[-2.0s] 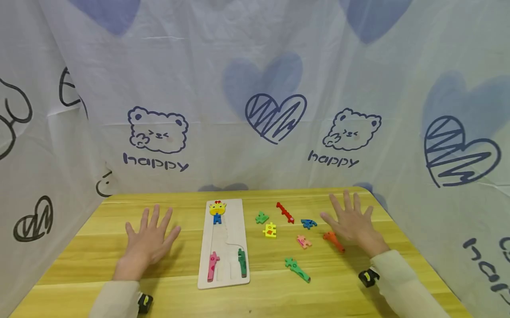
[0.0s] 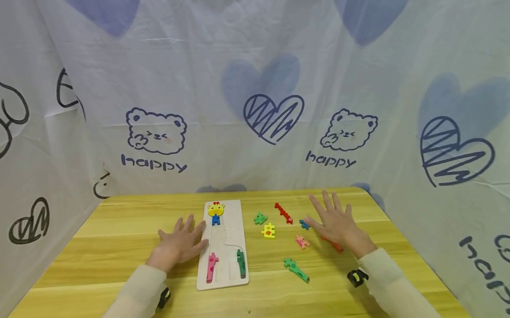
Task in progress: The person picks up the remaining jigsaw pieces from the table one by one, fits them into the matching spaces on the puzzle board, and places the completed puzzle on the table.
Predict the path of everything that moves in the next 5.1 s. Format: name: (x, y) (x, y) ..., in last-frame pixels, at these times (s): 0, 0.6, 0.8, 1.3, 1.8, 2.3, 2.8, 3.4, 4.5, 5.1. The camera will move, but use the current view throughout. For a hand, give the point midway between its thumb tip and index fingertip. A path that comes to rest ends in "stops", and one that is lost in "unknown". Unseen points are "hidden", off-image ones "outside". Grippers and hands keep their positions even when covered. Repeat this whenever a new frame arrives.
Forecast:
small light pink puzzle piece: (302, 242) (302, 242) (302, 242) (301, 242) (300, 242) (301, 242) (295, 240) (282, 233) (247, 228) (229, 228)
right hand: (304, 204) (302, 222) (300, 228) (295, 239) (294, 240) (293, 240) (287, 236) (276, 229) (242, 226) (225, 227)

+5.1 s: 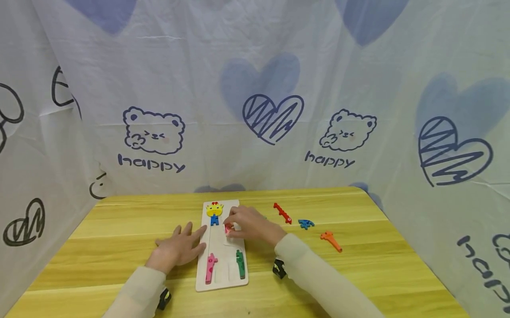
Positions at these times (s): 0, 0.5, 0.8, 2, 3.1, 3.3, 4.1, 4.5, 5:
small light pink puzzle piece: (229, 229) (220, 228) (218, 229) (214, 230) stops
right hand: (224, 227) (216, 227) stops

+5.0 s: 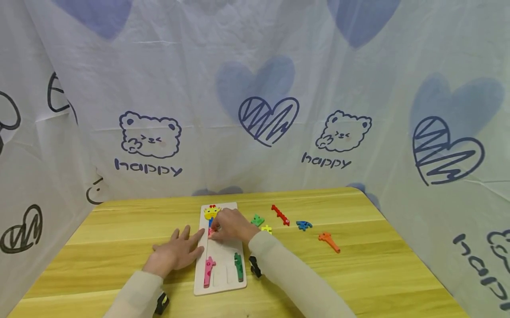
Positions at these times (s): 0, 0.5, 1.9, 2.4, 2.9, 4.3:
right hand: (211, 231) (212, 230) (254, 217) stops

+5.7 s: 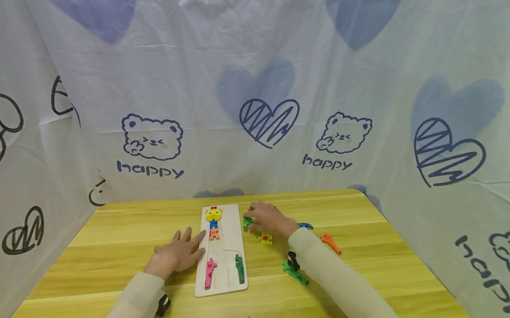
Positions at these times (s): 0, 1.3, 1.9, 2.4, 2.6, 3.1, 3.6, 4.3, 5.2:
small light green puzzle piece: (248, 222) (224, 237) (217, 240) (215, 242) stops
right hand: (244, 219) (222, 234) (215, 239) (214, 240) (214, 241) (213, 241) (213, 241) (211, 242) (237, 224)

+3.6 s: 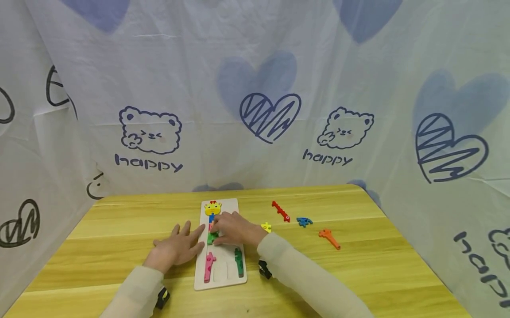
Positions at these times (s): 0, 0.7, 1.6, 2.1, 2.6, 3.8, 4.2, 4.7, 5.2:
right hand: (212, 236) (210, 236) (236, 219) (260, 213) (278, 212) (276, 216) (276, 216) (275, 217) (269, 215)

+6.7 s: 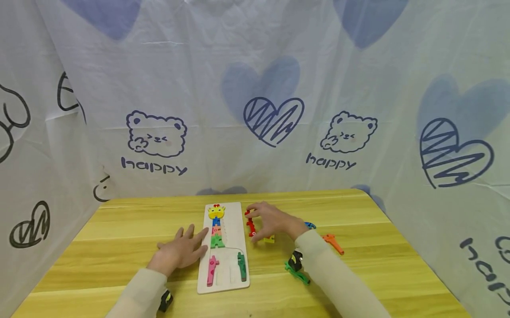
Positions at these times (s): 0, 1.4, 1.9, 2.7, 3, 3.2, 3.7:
long red puzzle piece: (251, 224) (229, 231) (225, 231) stops
right hand: (246, 225) (225, 232) (220, 233) stops

